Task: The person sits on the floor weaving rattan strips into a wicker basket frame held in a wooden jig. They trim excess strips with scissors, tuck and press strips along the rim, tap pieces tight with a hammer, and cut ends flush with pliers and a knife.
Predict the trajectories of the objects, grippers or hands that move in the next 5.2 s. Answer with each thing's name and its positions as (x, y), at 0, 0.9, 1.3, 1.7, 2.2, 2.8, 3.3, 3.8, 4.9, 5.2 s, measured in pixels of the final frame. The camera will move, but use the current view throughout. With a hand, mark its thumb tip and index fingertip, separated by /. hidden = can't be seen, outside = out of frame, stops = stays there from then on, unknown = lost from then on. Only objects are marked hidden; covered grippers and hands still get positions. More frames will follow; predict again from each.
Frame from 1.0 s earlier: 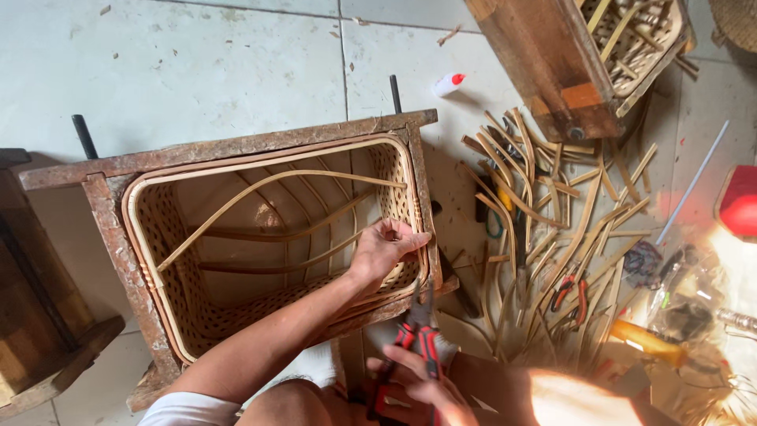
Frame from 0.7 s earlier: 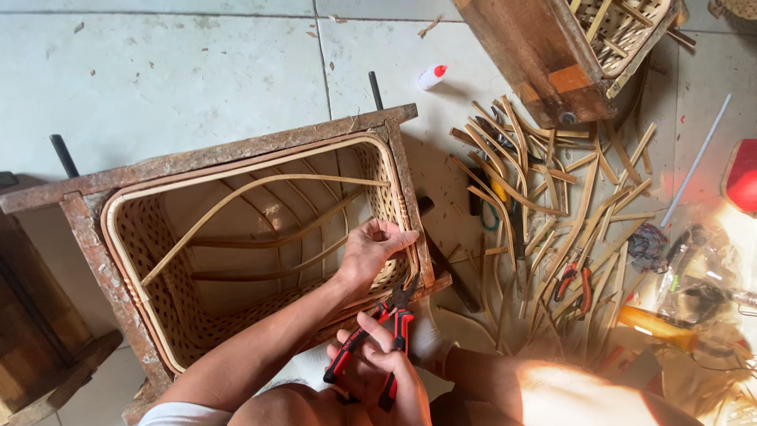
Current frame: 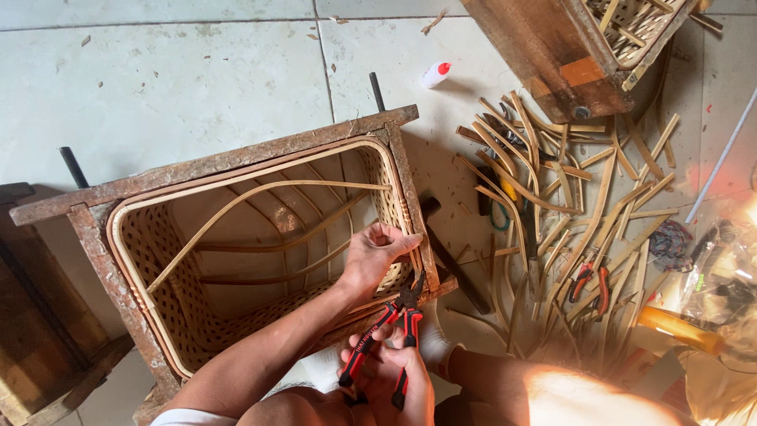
red and black cutting pliers: (394, 325) (397, 314) (504, 366) (461, 269) (486, 235) (469, 259) stops
knife with dark blade and wooden handle: (531, 251) (531, 251) (531, 251) (533, 245) (534, 238) (536, 231) (556, 240) (487, 293) (501, 293) (560, 226)
left hand: (414, 238)/(404, 241) (407, 206)/(396, 211) (386, 305)/(379, 278) (377, 320)/(374, 281) (383, 319)/(374, 281) (380, 308)/(376, 283) (369, 300)/(356, 288) (371, 293)/(354, 289) (373, 308)/(361, 273) (391, 293)/(378, 273)
right hand: (392, 352)/(380, 337) (401, 336)/(381, 316) (526, 422)/(509, 396) (508, 281)/(465, 243) (500, 262)/(488, 234) (520, 230)/(518, 229) (549, 240)/(552, 230) (488, 305)/(440, 273) (502, 302)/(455, 270) (555, 236)/(557, 200)

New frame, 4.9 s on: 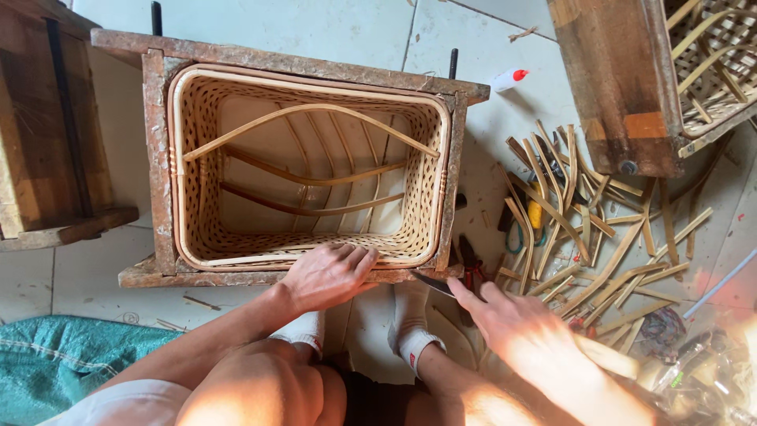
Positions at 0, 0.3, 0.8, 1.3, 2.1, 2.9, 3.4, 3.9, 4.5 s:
red and black cutting pliers: (472, 267) (472, 267) (472, 267) (473, 275) (522, 291) (451, 225) (469, 227) (469, 278) (476, 270)
knife with dark blade and wooden handle: (499, 314) (575, 272) (544, 281) (544, 281) (544, 281) (544, 281) (544, 281) (544, 281) hidden
left hand: (370, 286)/(371, 248) (394, 276)/(386, 255) (381, 275)/(384, 264) (384, 278)/(386, 269) (396, 267)/(395, 256) (401, 269)/(399, 260) (402, 270)/(403, 261) (369, 275)/(375, 256) (187, 196)/(159, 190)
right hand: (497, 322)/(462, 277) (567, 279)/(580, 247) (475, 283)/(493, 265) (464, 293)/(482, 276) (511, 291)/(497, 298) (471, 240)/(462, 223) (509, 237)/(487, 219) (476, 293)/(482, 286) (476, 295)/(486, 277)

